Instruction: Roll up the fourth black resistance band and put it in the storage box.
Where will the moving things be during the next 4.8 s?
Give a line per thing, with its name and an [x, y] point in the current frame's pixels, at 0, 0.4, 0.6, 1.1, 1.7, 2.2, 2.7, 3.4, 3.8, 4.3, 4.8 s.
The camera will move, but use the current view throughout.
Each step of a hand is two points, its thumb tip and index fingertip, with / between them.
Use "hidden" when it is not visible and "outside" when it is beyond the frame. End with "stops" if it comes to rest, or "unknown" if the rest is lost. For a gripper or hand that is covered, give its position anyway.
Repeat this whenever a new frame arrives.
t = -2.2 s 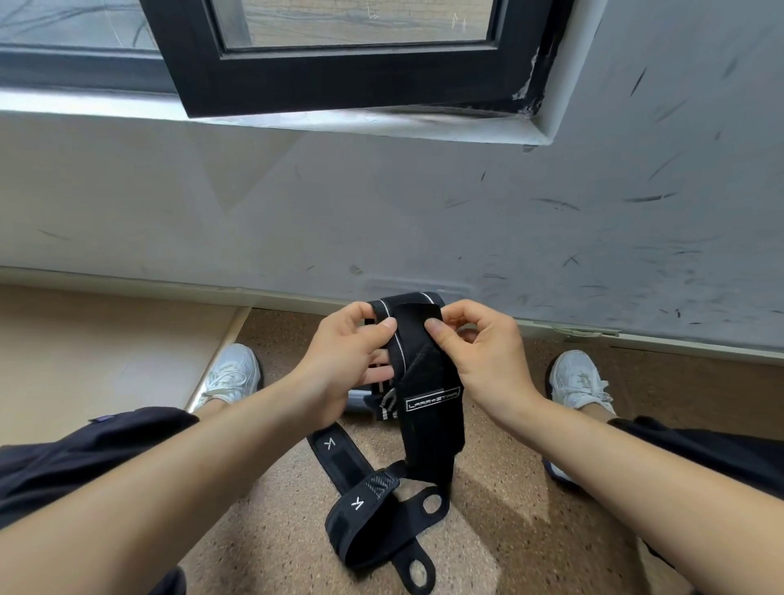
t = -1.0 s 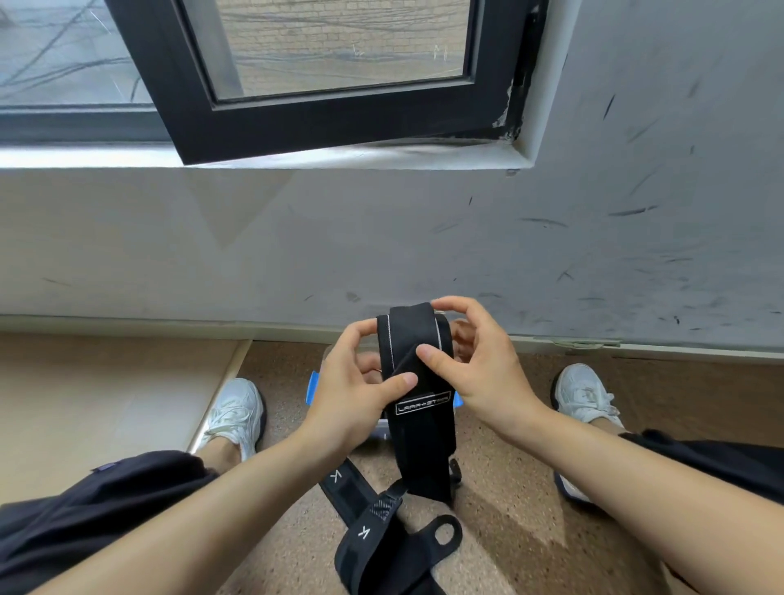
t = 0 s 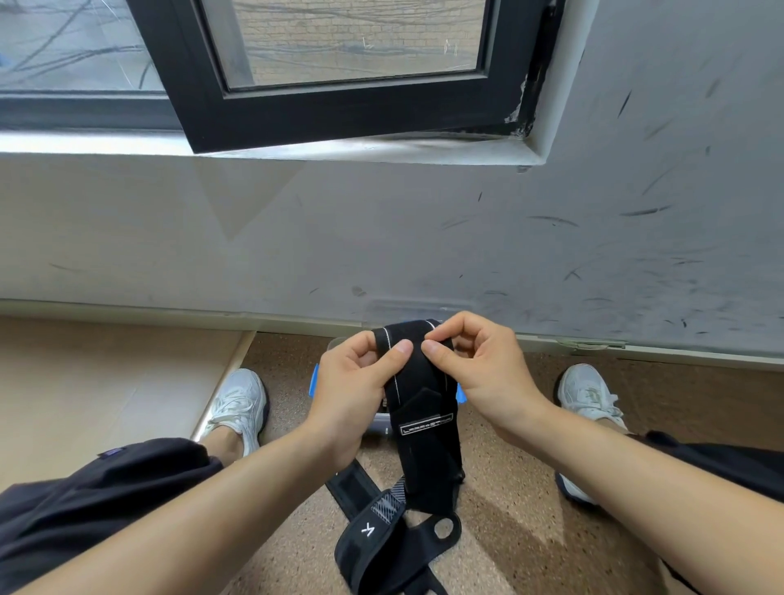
black resistance band with white stripes: [420, 399] [418, 405] [417, 411] [423, 400] [452, 408] [461, 405] [402, 386] [439, 292] [446, 281] stops
left hand: [407, 348]/[410, 342] [410, 357]/[402, 338] [404, 358]/[407, 347] [387, 338]/[398, 335] [397, 430]/[384, 431] [383, 394]/[380, 392] [388, 334]/[389, 340] [442, 244]/[444, 203] [430, 227]/[437, 215] [434, 233]/[443, 229] [429, 226]/[438, 241]
right hand: [425, 346]/[429, 345] [420, 355]/[424, 350] [417, 354]/[418, 352] [429, 354]/[429, 336] [479, 372]/[469, 359] [488, 381]/[480, 367] [413, 388]/[420, 353] [452, 221]/[438, 240] [454, 204]/[443, 245] [450, 218]/[439, 228] [449, 234]/[453, 227]

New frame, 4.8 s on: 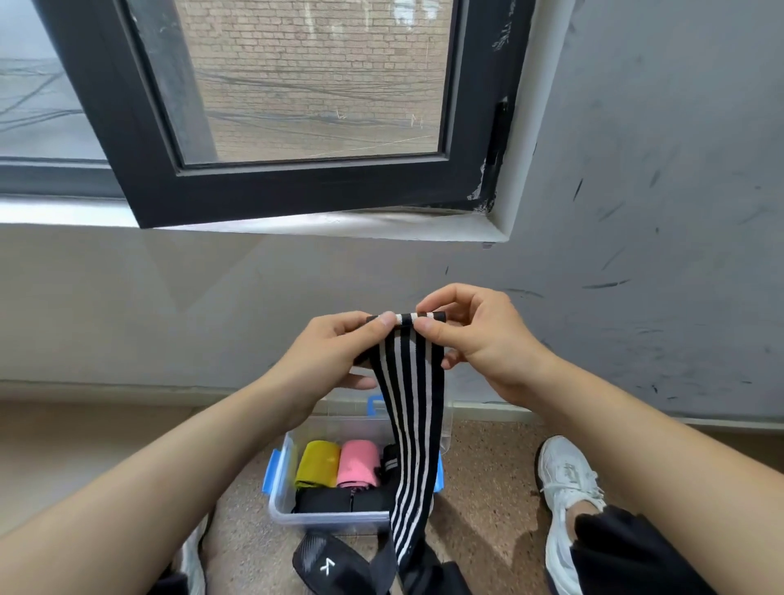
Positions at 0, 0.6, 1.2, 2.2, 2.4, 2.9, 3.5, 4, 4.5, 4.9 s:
black resistance band with white stripes: [409, 383] [394, 383] [403, 382] [399, 371] [393, 371] [399, 372] [390, 369] [395, 365] [389, 382] [396, 383]
black wrist wrap with K logo: [339, 570] [339, 570] [339, 570] [387, 570] [383, 568] [383, 561] [378, 547] [381, 540] [352, 551] [377, 554]
black wrist wrap with K logo: outside outside outside outside outside outside outside [422, 575] outside outside
left hand: [392, 317]/[403, 331] [383, 332]/[386, 319] [392, 312]/[399, 330] [387, 316]/[394, 313] [386, 331]/[384, 307] [390, 316]/[383, 309] [383, 331]/[378, 308] [385, 311]/[398, 334] [386, 354]/[388, 326] [386, 325]/[398, 337]
right hand: [415, 324]/[419, 317] [405, 318]/[400, 320] [410, 330]/[404, 318] [414, 329]/[405, 307] [409, 310]/[401, 305] [411, 321]/[408, 311] [411, 310]/[398, 320] [419, 332]/[409, 309] [413, 316]/[396, 328] [414, 330]/[407, 318]

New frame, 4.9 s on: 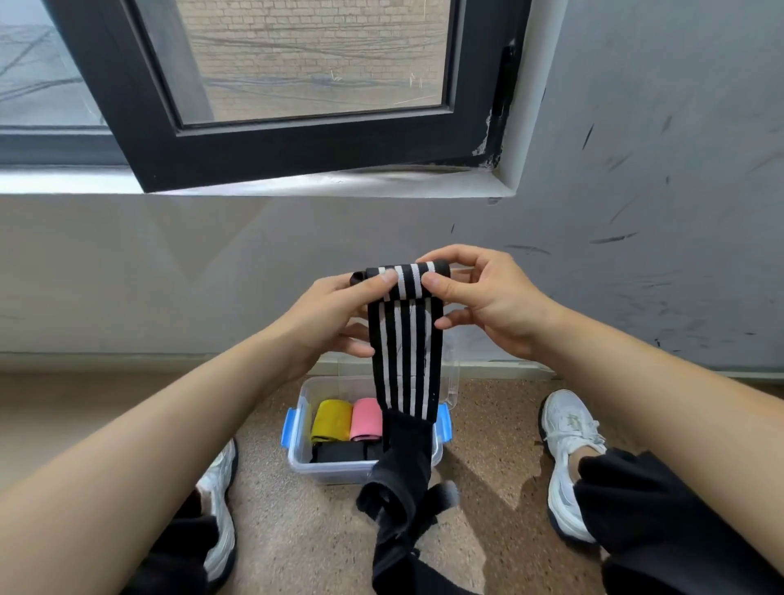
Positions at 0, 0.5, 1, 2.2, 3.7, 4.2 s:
black resistance band with white stripes: [407, 331] [400, 338] [406, 323] [409, 319] [324, 356] [372, 379]
black wrist wrap with K logo: [392, 493] [382, 491] [421, 464] [421, 454] [506, 552] [515, 569]
black wrist wrap with K logo: [407, 546] [410, 570] [419, 559] [415, 557] [419, 583] [419, 583]
left hand: [396, 275]/[408, 289] [393, 298]/[390, 288] [399, 294]/[409, 300] [401, 277]/[413, 294] [314, 318]/[305, 306] [369, 356]/[368, 331]
right hand: [424, 279]/[417, 269] [424, 277]/[407, 284] [423, 294]/[417, 275] [422, 295]/[408, 281] [480, 522]/[477, 512] [421, 344]/[411, 340]

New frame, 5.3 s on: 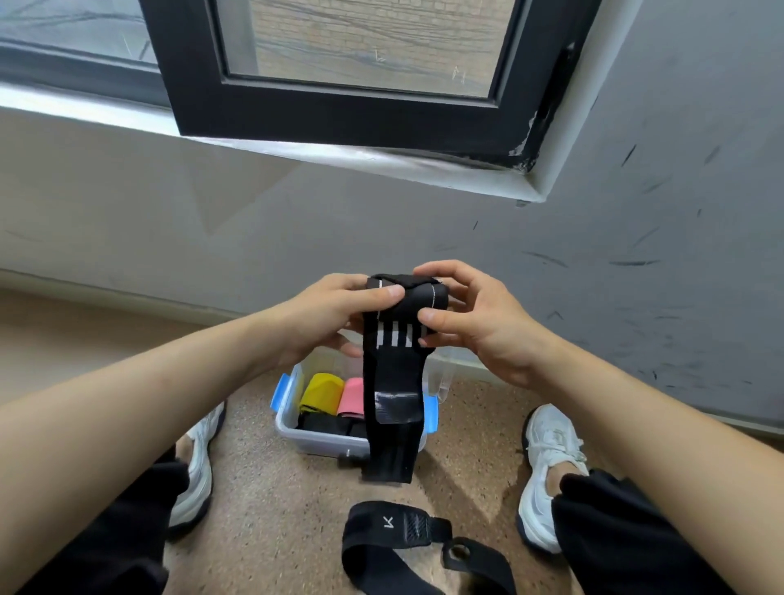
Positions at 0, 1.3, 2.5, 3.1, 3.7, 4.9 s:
black resistance band with white stripes: [399, 334] [413, 313] [423, 304] [431, 284] [433, 280] [438, 294]
left hand: [399, 288]/[407, 298] [422, 287]/[417, 265] [415, 313]/[414, 265] [418, 275]/[407, 260] [446, 316]/[403, 261] [435, 290]/[413, 261]
right hand: [420, 317]/[414, 279] [429, 290]/[422, 265] [458, 255]/[427, 273] [457, 256]/[442, 267] [470, 251]/[434, 277] [455, 304]/[465, 266]

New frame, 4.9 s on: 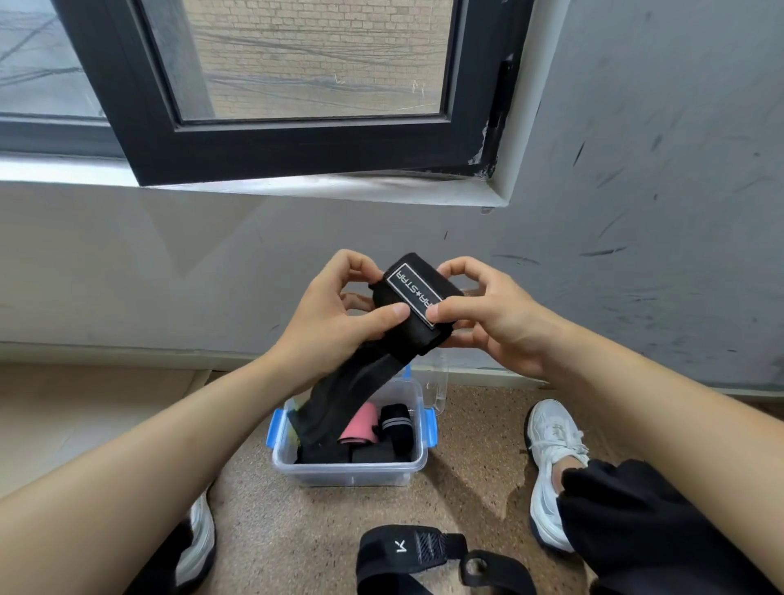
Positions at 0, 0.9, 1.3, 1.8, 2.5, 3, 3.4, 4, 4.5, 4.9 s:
black resistance band with white stripes: [410, 313] [405, 319] [408, 323] [391, 324] [400, 318] [403, 314] [393, 320] [414, 318] [399, 320] [403, 310]
left hand: [407, 310]/[381, 284] [412, 336]/[398, 271] [411, 316]/[400, 277] [388, 308]/[381, 274] [404, 315]/[382, 252] [396, 321]/[383, 259] [386, 318]/[383, 277] [408, 308]/[394, 270] [401, 312]/[391, 278] [405, 330]/[390, 265]
right hand: [429, 320]/[434, 282] [415, 292]/[400, 289] [424, 303]/[416, 277] [407, 317]/[413, 273] [423, 292]/[406, 272] [429, 328]/[426, 264] [419, 330]/[421, 264] [439, 305]/[429, 271] [418, 341]/[423, 277] [430, 310]/[419, 278]

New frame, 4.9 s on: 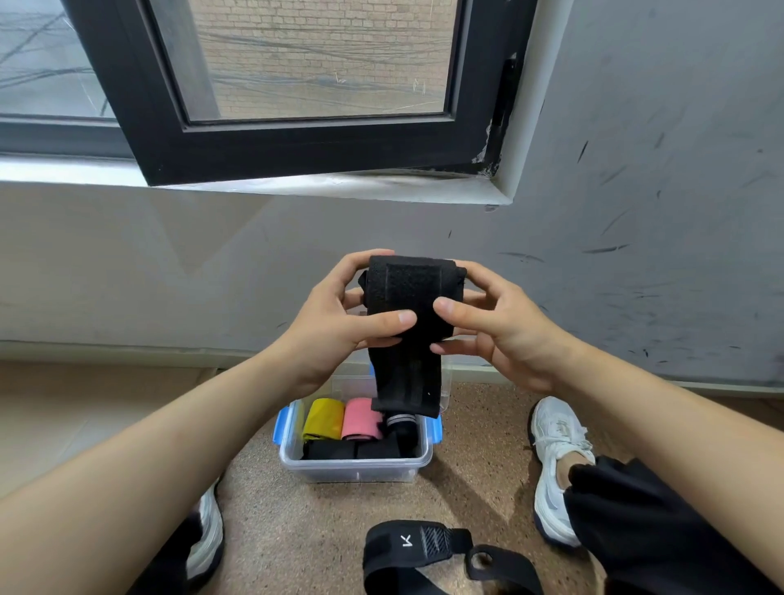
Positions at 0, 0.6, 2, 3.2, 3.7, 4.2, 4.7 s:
black resistance band with white stripes: [412, 307] [408, 311] [424, 333] [376, 339] [344, 395] [339, 405] [338, 404]
left hand: [414, 326]/[397, 262] [406, 297]/[392, 258] [411, 363]/[402, 310] [351, 349]/[349, 337] [335, 411]/[336, 381] [327, 421]/[338, 388] [336, 422]/[340, 396]
right hand: [438, 306]/[427, 275] [431, 336]/[434, 272] [443, 340]/[431, 304] [381, 340]/[390, 318] [344, 401]/[356, 377] [355, 410]/[357, 385] [348, 422]/[349, 402]

